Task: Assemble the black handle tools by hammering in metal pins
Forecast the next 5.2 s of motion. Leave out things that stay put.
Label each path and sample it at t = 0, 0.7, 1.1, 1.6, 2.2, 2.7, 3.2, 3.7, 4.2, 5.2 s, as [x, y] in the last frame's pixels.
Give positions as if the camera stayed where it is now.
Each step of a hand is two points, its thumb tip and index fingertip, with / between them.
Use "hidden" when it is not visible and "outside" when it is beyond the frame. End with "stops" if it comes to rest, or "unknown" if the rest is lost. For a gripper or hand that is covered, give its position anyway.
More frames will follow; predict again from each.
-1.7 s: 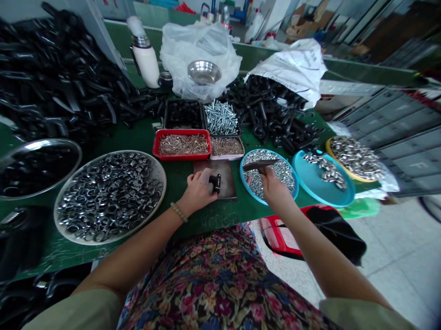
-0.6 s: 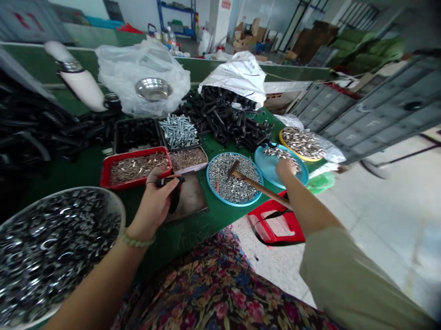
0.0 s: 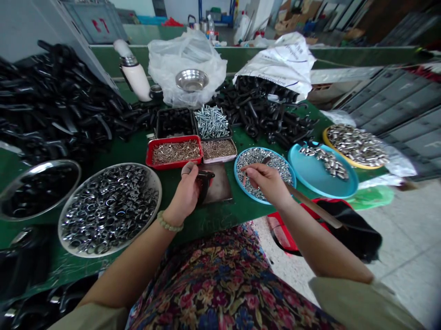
black handle tool body: [203, 182] [194, 179] [205, 185] [197, 184] [201, 201] [203, 201] [199, 186] [202, 192] [202, 192] [212, 192]
chrome metal cap: [243, 170] [204, 176] [209, 177] [190, 164] [205, 179] [208, 176] [213, 182] [217, 187] stops
curved black lever handle: hidden hidden hidden [237, 120] [234, 207] [224, 214] [204, 178] [201, 178] [201, 178] [210, 178]
small copper pin: hidden hidden hidden hidden hidden hidden hidden hidden [182, 138] [229, 180]
left hand: [199, 167]/[195, 162] [207, 183]/[195, 160] [214, 182]/[214, 178] [195, 166]/[193, 171] [209, 184]/[210, 181] [211, 183]/[211, 180] [207, 199]/[215, 190] [181, 147]/[184, 144] [178, 142]/[180, 135] [211, 183]/[217, 180]
right hand: [247, 169]/[242, 171] [206, 177]/[208, 174] [220, 148]/[214, 146] [241, 120]/[238, 119] [214, 168]/[219, 185] [213, 170]/[214, 186] [191, 148]/[191, 150] [190, 148]/[189, 145] [191, 143]/[187, 142] [233, 182]/[228, 179]

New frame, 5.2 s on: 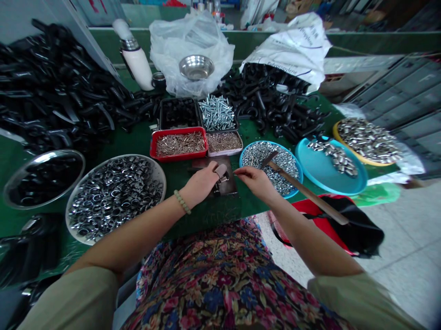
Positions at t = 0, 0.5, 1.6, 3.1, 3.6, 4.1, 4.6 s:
wooden-handled hammer: [300, 188] [300, 188] [238, 175] [297, 184] [297, 184] [297, 184] [282, 166]
black handle tool body: [216, 186] [216, 186] [215, 186] [205, 181] [205, 181] [206, 178] [210, 177]
chrome metal cap: [223, 180] [224, 179] [223, 180] hidden hidden [213, 168] [214, 169]
curved black lever handle: [214, 171] [218, 171] [217, 171] [217, 189] stops
left hand: [216, 177]/[222, 174] [212, 185]/[216, 177] [209, 187]/[215, 173] [222, 139]/[222, 141] [215, 147]/[217, 147] [209, 174]/[209, 176] [208, 178]/[209, 176]
right hand: [239, 176]/[233, 173] [230, 173]/[225, 170] [240, 179]/[236, 175] [228, 143]/[227, 143] [216, 163]/[215, 164] [218, 169]/[215, 169] [266, 167]/[263, 162]

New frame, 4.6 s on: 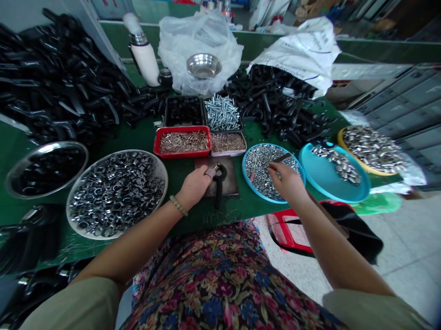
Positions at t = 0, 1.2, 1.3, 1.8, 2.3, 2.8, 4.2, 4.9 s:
wooden-handled hammer: [287, 170] [233, 157] [226, 166] [242, 168] [254, 170] [252, 172] [248, 178] [221, 180]
left hand: [211, 178]/[212, 175] [211, 184]/[212, 181] [211, 185]/[212, 182] [222, 137]/[222, 142] [227, 139]/[226, 141] [229, 137]/[227, 137] [216, 180]/[218, 178] [196, 194]/[203, 185]
right hand: [270, 170]/[267, 164] [234, 168]/[230, 156] [234, 170]/[229, 160] [242, 175]/[239, 162] [253, 175]/[250, 165] [250, 177]/[247, 168] [245, 183]/[241, 173] [236, 185]/[231, 175]

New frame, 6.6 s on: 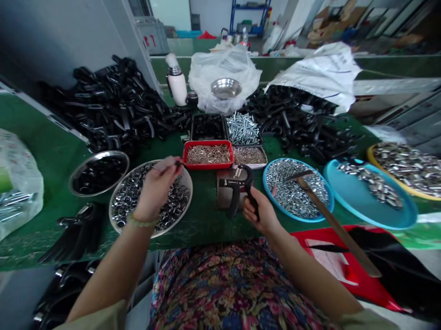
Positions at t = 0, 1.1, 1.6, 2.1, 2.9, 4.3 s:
black handle tool body: [234, 190] [220, 186] [79, 222] [77, 224] [72, 227] [72, 227]
curved black lever handle: [252, 200] [230, 196] hidden hidden hidden hidden
silver threaded bolt: hidden hidden hidden [253, 126] [259, 170] [228, 205]
left hand: [174, 165]/[173, 160] [218, 201]/[218, 188] [57, 227]/[54, 225] unknown
right hand: [250, 187]/[246, 196] [225, 195]/[222, 193] [250, 133]/[252, 135] [251, 130]/[254, 127] [261, 175]/[258, 169] [224, 205]/[225, 194]

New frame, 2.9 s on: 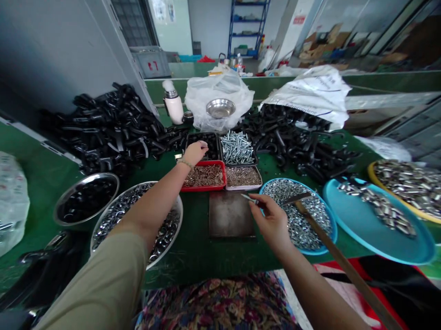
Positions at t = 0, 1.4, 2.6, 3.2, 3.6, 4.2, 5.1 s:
silver threaded bolt: [249, 198] [218, 236] [224, 228] [265, 233] [294, 236] [247, 232] [241, 221]
black plastic knob: hidden [210, 234] hidden [325, 246] [301, 246] [253, 243] [250, 232]
left hand: [209, 154]/[210, 152] [208, 233]/[210, 226] [226, 236]/[221, 217] [287, 223]/[289, 223] [284, 217]/[287, 216] [250, 234]/[250, 229] [236, 230]/[244, 228]
right hand: [251, 204]/[248, 197] [213, 237]/[215, 223] [236, 251]/[223, 242] [327, 250]/[328, 240] [302, 250]/[297, 239] [260, 251]/[252, 242] [250, 234]/[248, 226]

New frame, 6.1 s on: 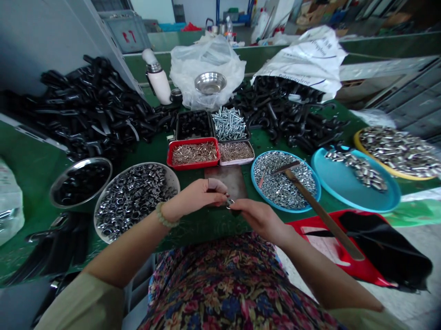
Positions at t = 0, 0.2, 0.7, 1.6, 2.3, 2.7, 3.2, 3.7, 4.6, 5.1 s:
silver threaded bolt: [229, 201] [237, 196] [228, 202] [234, 200] [234, 190] [226, 201] [233, 196] hidden hidden hidden
black plastic knob: [235, 209] [248, 202] [235, 213] [241, 206] [240, 197] [232, 208] [240, 205] [244, 216] hidden hidden
black handle tool body: hidden hidden hidden hidden [109, 131] [197, 203] [218, 195] [228, 205] [226, 191] [226, 188]
left hand: [229, 199]/[229, 199] [233, 199]/[233, 196] [230, 205]/[229, 201] [215, 191]/[226, 182] [125, 133]/[113, 127] [210, 178]/[229, 188] [234, 193]/[224, 181] [238, 219]/[234, 193] [225, 197]/[231, 181] [225, 198]/[227, 180]
right hand: [241, 213]/[234, 206] [248, 204]/[241, 197] [242, 217]/[234, 210] [242, 206]/[239, 200] [242, 198]/[239, 193] [238, 214]/[224, 208] [243, 208]/[235, 200] [246, 216]/[240, 205] [211, 153]/[212, 154] [207, 148]/[206, 147]

